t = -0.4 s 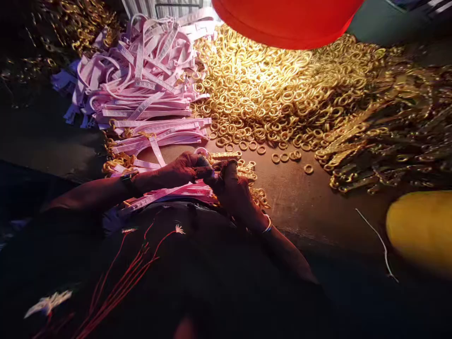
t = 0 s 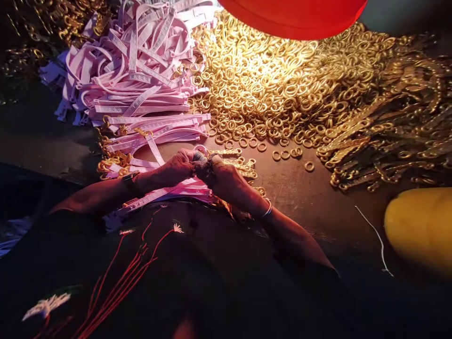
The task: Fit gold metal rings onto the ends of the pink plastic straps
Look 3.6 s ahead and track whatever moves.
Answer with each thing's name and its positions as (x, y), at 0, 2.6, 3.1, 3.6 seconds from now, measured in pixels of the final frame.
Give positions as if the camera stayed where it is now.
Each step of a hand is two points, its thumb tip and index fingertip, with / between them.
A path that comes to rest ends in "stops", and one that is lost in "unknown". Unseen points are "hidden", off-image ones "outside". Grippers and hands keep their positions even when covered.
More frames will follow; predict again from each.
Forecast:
small pliers: (209, 169) hidden hidden (275, 140)
right hand: (198, 171)/(202, 169) (314, 140)/(326, 141) (350, 147)/(352, 138) (273, 145)/(267, 135)

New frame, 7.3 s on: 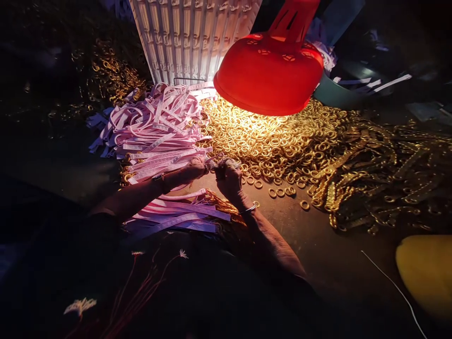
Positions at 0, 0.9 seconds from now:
pink plastic strap: (198, 167) (209, 167)
small pliers: (220, 170) (230, 170)
left hand: (212, 170)/(206, 171) (220, 165)/(208, 169)
right hand: (214, 166)/(218, 171) (229, 159)/(227, 167)

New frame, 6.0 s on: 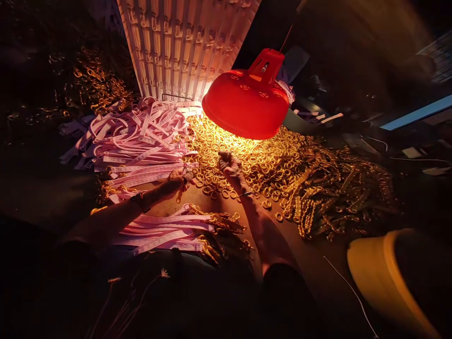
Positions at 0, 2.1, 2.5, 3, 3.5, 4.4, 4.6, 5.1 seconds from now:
pink plastic strap: (177, 176) (192, 196) (188, 202) (180, 189) (177, 190) (182, 188) (180, 189) (179, 209)
small pliers: hidden (214, 205) (210, 209) (210, 199) (232, 191) (209, 191) (210, 190) (203, 217)
gold metal chain: (181, 191) hidden hidden hidden (217, 209) hidden hidden hidden
left hand: (196, 179)/(192, 182) (204, 201)/(213, 190) (197, 199)/(200, 200) (199, 198)/(190, 200) (208, 200)/(197, 198) (207, 190)/(195, 193) (210, 193)/(195, 197) (203, 214)/(194, 218)

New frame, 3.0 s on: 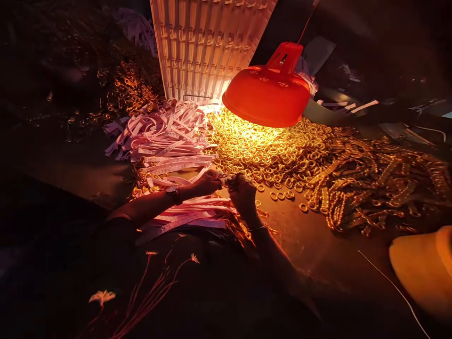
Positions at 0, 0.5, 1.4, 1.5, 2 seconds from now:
pink plastic strap: (205, 175) (203, 175) (207, 174) (205, 174) (208, 186)
small pliers: (233, 184) (256, 172) (232, 177) (232, 176) (228, 197)
left hand: (222, 184)/(214, 184) (232, 182)/(221, 182) (230, 175)/(219, 178) (234, 177)/(219, 181) (229, 191)/(221, 194)
right hand: (229, 181)/(230, 186) (253, 161)/(255, 164) (229, 167)/(228, 175) (228, 164)/(230, 173) (219, 200)/(226, 196)

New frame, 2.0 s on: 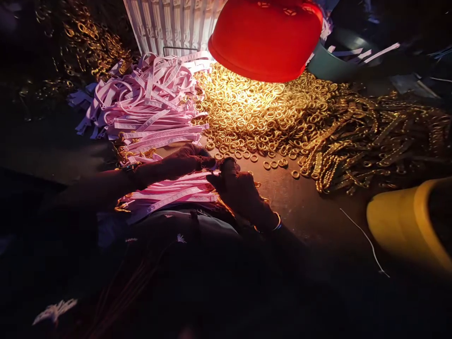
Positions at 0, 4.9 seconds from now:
left hand: (218, 163)/(209, 167) (203, 141)/(205, 155)

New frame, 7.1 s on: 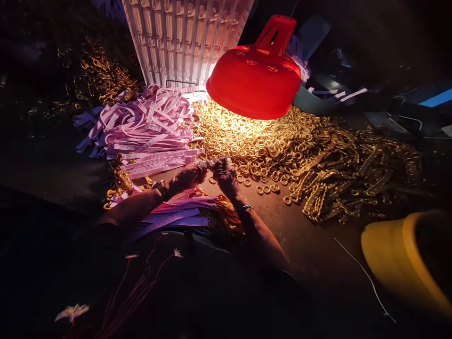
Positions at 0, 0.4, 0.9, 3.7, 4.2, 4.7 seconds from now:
pink plastic strap: (198, 167) (197, 165) (194, 189) hidden hidden hidden
pink plastic strap: hidden hidden hidden (192, 179) (173, 177) (169, 177)
small pliers: (219, 168) (219, 165) (212, 195) (213, 179) (233, 141) (228, 142)
left hand: (217, 163)/(203, 169) (212, 168)/(208, 172) (213, 194)/(205, 196) (205, 187)/(203, 185) (205, 176)/(198, 177) (200, 171)/(198, 172)
right hand: (216, 160)/(214, 169) (216, 154)/(216, 164) (203, 200)/(211, 196) (207, 180)/(208, 180) (227, 142)/(223, 140) (226, 142)/(223, 140)

